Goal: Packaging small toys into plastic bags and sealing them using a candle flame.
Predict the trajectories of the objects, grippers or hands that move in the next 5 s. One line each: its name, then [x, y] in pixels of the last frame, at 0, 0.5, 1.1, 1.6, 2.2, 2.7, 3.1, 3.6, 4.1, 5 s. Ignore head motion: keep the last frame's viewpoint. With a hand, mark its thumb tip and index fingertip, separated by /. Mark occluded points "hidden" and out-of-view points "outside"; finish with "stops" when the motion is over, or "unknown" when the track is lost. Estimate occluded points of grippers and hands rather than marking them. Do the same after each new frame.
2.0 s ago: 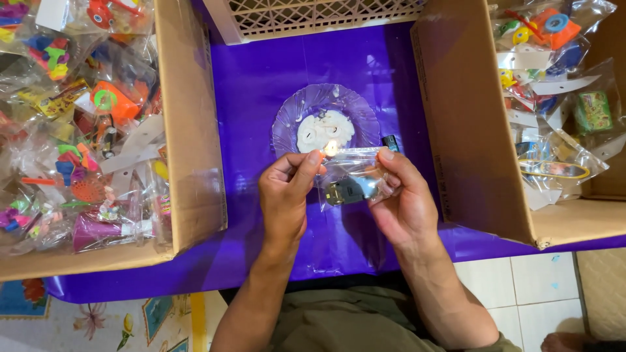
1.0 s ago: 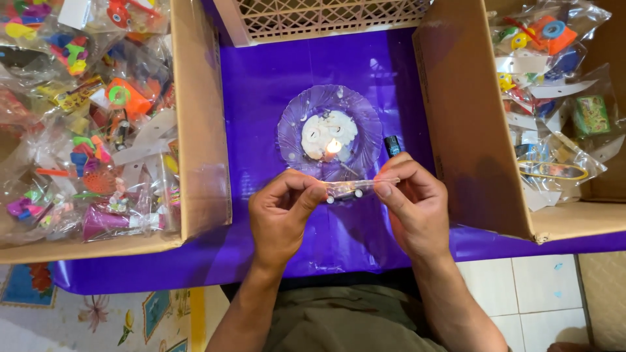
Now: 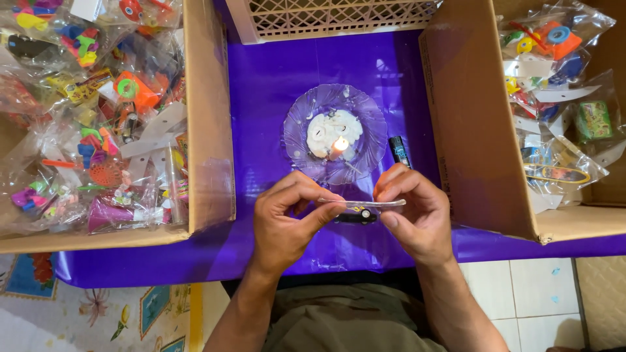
clear bag with black toy car: [356, 211] [355, 214] [354, 214] [361, 211] [356, 210] [337, 240] [342, 226] [336, 213] [332, 200] [317, 198]
left hand: [347, 206]/[340, 193] [350, 208]/[344, 198] [350, 212]/[345, 204] [344, 210]/[339, 202] [348, 214]/[340, 207] [352, 239]/[345, 222] [325, 214]/[313, 188] [319, 206]/[317, 198] [306, 190]/[306, 189] [290, 183]/[293, 192]
right hand: [376, 214]/[380, 199] [362, 217]/[367, 185] [353, 216]/[355, 205] [382, 210]/[384, 201] [380, 194]/[380, 185] [334, 272]/[338, 203] [371, 221]/[336, 195] [361, 197]/[358, 193] [359, 182]/[359, 183] [346, 181]/[348, 178]

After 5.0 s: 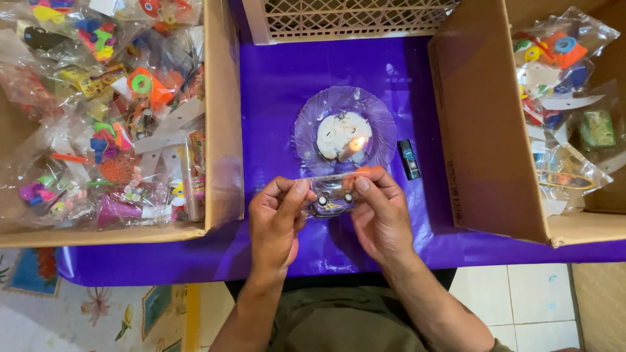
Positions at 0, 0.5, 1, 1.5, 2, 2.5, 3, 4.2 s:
clear bag with black toy car: [331, 197] [331, 188] [322, 180] [329, 178] [338, 177] [334, 177] [341, 177] [385, 172]
left hand: [304, 181]/[306, 190] [301, 174]/[303, 182] [288, 159]/[293, 169] [293, 157]/[296, 167] [305, 155]/[308, 165] [296, 154]/[301, 165] [307, 153]/[310, 163] [357, 152]/[351, 153]
right hand: [359, 181]/[361, 178] [358, 164]/[359, 174] [347, 155]/[351, 166] [347, 152]/[349, 162] [360, 149]/[362, 162] [355, 151]/[360, 164] [365, 152]/[370, 165] [412, 150]/[410, 162]

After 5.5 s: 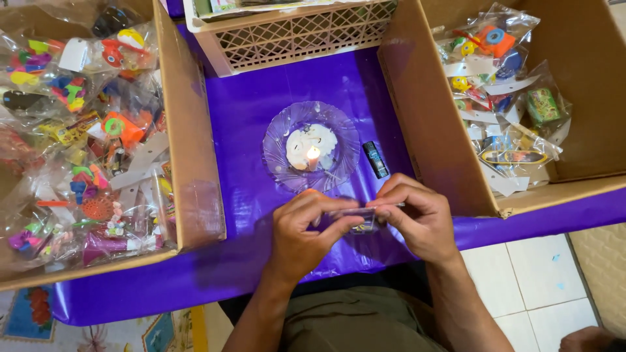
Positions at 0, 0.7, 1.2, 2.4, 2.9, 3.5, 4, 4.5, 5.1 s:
clear bag with black toy car: [358, 218] [532, 178] hidden hidden hidden hidden hidden hidden hidden
clear bag with orange toy car: [116, 159] [116, 159] hidden hidden hidden [35, 163] outside [255, 248] [287, 222]
left hand: [363, 215]/[357, 203] [342, 224]/[342, 222] [298, 253]/[299, 259] [120, 176]/[90, 128] [111, 168]/[110, 117] [13, 157]/[2, 101] outside [230, 257]/[235, 202] [267, 239]/[259, 203]
right hand: [374, 208]/[370, 204] [574, 139]/[574, 146] [497, 152]/[494, 150] [198, 226]/[139, 219] [195, 234]/[136, 219] [189, 252]/[127, 226] [174, 269]/[141, 233] [268, 229]/[268, 221] [329, 212]/[316, 202]

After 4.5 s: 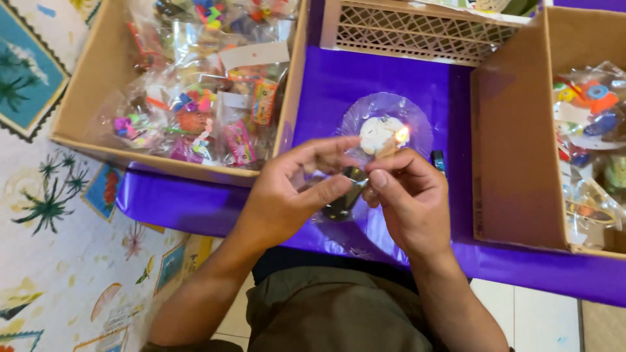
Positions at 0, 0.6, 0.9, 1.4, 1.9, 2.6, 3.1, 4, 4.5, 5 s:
clear bag with orange toy car: [344, 192] [368, 185] [367, 188] [361, 194] [367, 192] [366, 199] [370, 190] [365, 197] [368, 203] [362, 201]
left hand: [349, 181]/[355, 142] [356, 189]/[354, 157] [365, 201]/[361, 165] [359, 200]/[354, 177] [360, 199]/[357, 176] [351, 192]/[353, 187] [377, 214]/[361, 178] [355, 202]/[352, 181] [358, 200]/[360, 195] [349, 193]/[351, 183]
right hand: [374, 174]/[372, 170] [422, 183]/[406, 173] [395, 191]/[393, 192] [389, 202]/[390, 193] [392, 201]/[398, 193] [377, 210]/[382, 194] [373, 203]/[379, 199] [378, 201]/[380, 186] [358, 214]/[366, 186] [373, 203]/[372, 183]

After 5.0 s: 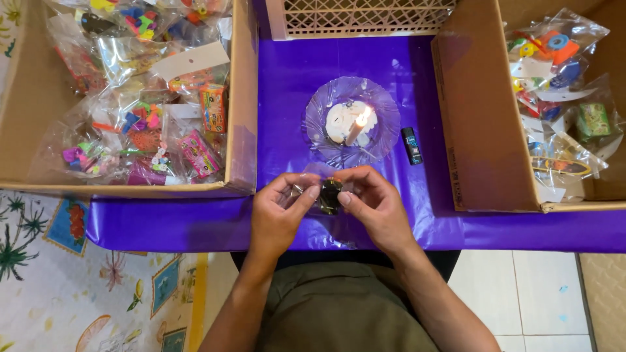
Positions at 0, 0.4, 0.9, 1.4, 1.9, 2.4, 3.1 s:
clear bag with orange toy car: [330, 194] [323, 202] [321, 198] [334, 192] [329, 192] [325, 187] [344, 220]
left hand: [315, 188]/[316, 177] [312, 186]/[317, 171] [334, 198]/[328, 184] [341, 200]/[328, 174] [317, 183]/[312, 168] [330, 190]/[316, 168] [330, 201]/[325, 186]
right hand: [339, 195]/[337, 174] [336, 202]/[334, 180] [334, 196]/[337, 191] [345, 187]/[351, 190] [339, 197]/[340, 187] [350, 184]/[347, 182] [365, 202]/[363, 199]

